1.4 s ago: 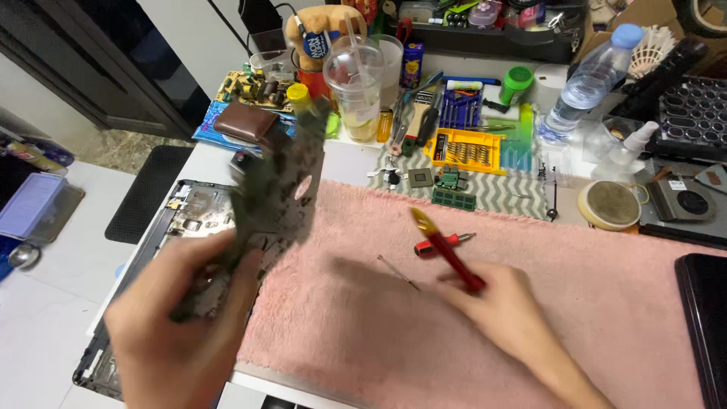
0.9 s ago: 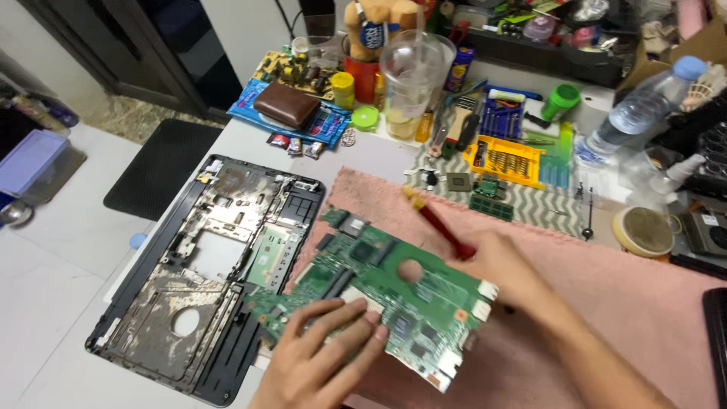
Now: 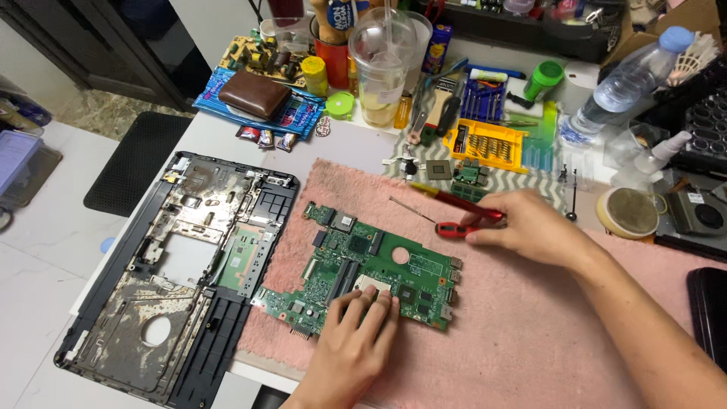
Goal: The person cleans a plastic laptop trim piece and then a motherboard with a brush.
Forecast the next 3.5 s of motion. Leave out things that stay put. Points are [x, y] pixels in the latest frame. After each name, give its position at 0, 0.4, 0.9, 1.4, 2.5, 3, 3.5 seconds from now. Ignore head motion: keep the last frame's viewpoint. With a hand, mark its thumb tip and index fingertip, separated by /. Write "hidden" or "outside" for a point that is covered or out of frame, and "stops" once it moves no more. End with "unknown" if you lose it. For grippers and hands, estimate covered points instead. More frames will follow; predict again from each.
green laptop motherboard: [361, 273] [364, 277] [363, 279] [364, 279] [425, 264] stops
red-handled brush with gold ferrule: [457, 201] [474, 194] [427, 277] [425, 288] outside [712, 197] outside
small red screwdriver: [460, 229] [469, 236] [471, 241] stops
laptop cooling fan: [696, 214] [696, 214] [696, 214] [696, 214] [696, 214] [697, 215] [710, 255]
left hand: [387, 321]/[395, 301] [360, 365]/[395, 308] [366, 319]/[357, 275] [363, 321]/[353, 270] unknown
right hand: [468, 241]/[460, 228] [480, 232]/[476, 223] [426, 310]/[432, 286] [424, 315]/[431, 301] [704, 255]/outside [683, 235]/outside [708, 290]/outside

